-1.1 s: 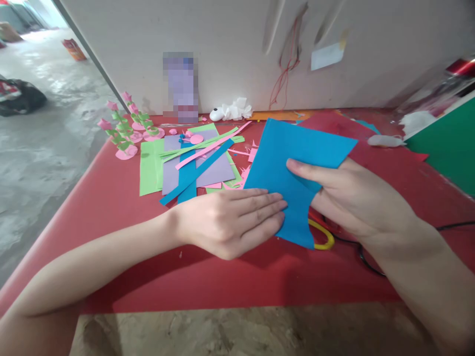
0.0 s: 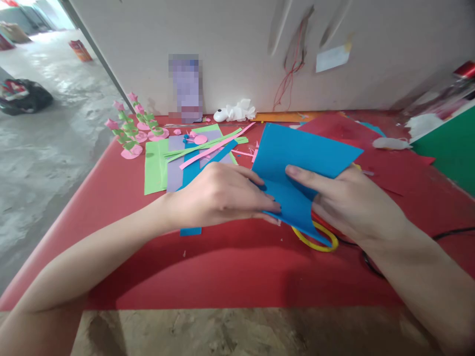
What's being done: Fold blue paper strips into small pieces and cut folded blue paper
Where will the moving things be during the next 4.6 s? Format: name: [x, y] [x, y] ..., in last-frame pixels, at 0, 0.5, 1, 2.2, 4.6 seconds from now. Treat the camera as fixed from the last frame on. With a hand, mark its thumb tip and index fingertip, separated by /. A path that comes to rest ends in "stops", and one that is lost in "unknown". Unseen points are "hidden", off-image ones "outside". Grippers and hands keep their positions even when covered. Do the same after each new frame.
folded blue paper: [297, 178] [301, 192] [297, 190] [279, 181] [282, 176]
left hand: [274, 222]/[280, 223] [300, 192]/[270, 184] [284, 175]/[259, 181] [265, 161]/[265, 158] [276, 187]/[230, 203]
right hand: [284, 164]/[278, 154] [275, 186]/[259, 189] [270, 197]/[253, 184] [283, 187]/[277, 207] [299, 171]/[320, 203]

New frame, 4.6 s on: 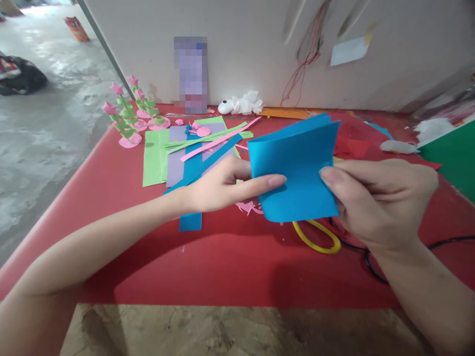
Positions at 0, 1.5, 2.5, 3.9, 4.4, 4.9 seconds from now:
folded blue paper: [297, 173] [301, 170] [280, 174] [293, 163] [299, 158] [296, 158]
left hand: [290, 185]/[237, 200] [278, 156]/[239, 198] [259, 132]/[230, 163] [286, 172]/[247, 199] [282, 172]/[250, 204] [283, 175]/[257, 210]
right hand: [316, 169]/[335, 204] [315, 159]/[356, 197] [299, 171]/[294, 209] [311, 157]/[315, 186] unknown

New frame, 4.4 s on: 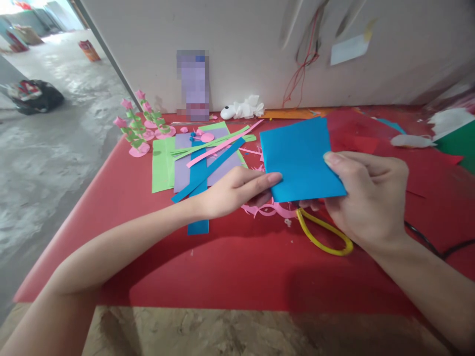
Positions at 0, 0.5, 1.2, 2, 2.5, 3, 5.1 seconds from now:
folded blue paper: [301, 161] [298, 160] [301, 152] [286, 165] [289, 151] [301, 143] hidden
left hand: [285, 175]/[255, 207] [285, 178]/[262, 213] [288, 184]/[264, 202] [295, 188]/[297, 155] [257, 149]/[253, 142] [257, 152]/[256, 136] [265, 142]/[285, 180]

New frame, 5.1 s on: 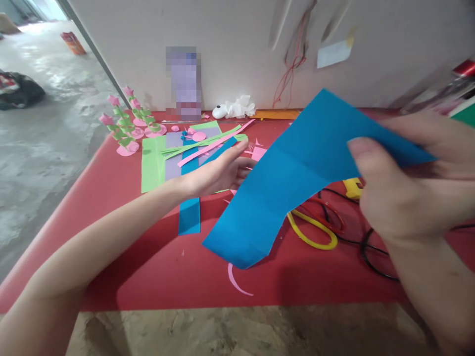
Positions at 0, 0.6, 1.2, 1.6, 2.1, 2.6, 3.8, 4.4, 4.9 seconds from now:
folded blue paper: hidden [264, 221] [264, 206] [266, 208] [261, 218] [264, 219] [237, 253] [232, 254] [232, 255]
left hand: [253, 139]/[273, 177] [268, 173]/[269, 173] [261, 169]/[265, 171] [269, 182]/[265, 180] [264, 197]/[226, 194] [276, 193]/[231, 195] [265, 208]/[245, 219] [264, 209]/[251, 226] [264, 219]/[263, 233]

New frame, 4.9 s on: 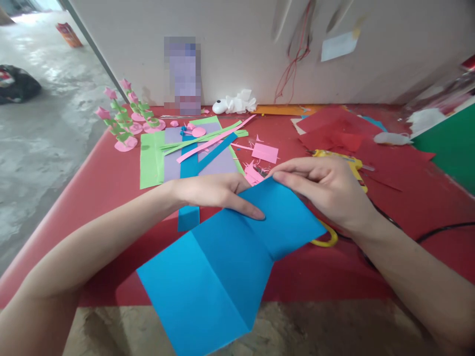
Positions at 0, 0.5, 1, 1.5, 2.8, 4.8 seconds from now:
folded blue paper: [232, 252] [299, 264] [297, 277] [275, 184] [272, 52] [232, 148]
scissors with red and yellow handles: [325, 234] [325, 234] [325, 234] [315, 239] [299, 217] hidden
left hand: [264, 216]/[264, 231] [282, 175]/[246, 213] [256, 229]/[214, 234] [210, 173]/[192, 204] [210, 131]/[217, 138] [241, 171]/[250, 176]
right hand: [272, 170]/[267, 182] [286, 184]/[288, 198] [286, 182]/[271, 184] [296, 204]/[288, 194] [282, 217]/[270, 209] [318, 199]/[308, 174]

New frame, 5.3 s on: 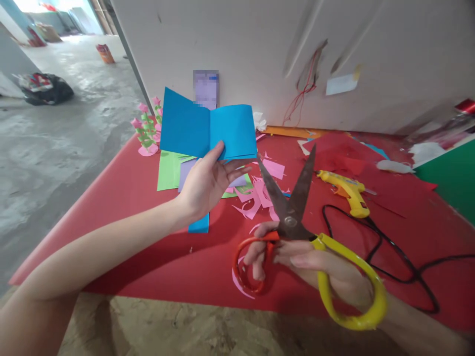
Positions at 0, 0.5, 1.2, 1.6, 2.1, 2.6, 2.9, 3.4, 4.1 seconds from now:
folded blue paper: [210, 129] [231, 150] [238, 170] [236, 167] [242, 175] [238, 168] [244, 172] [243, 177] [242, 172]
scissors with red and yellow handles: [327, 214] [300, 226] [307, 232] [306, 231] [312, 234] [307, 227] [307, 229] [313, 230] [312, 224]
left hand: [223, 139]/[241, 142] [246, 160]/[258, 154] [249, 183]/[255, 170] [246, 182]/[249, 169] [250, 193]/[253, 181] [242, 188]/[247, 180] [253, 193]/[262, 192] [266, 203]/[265, 211] [263, 195]/[267, 205]

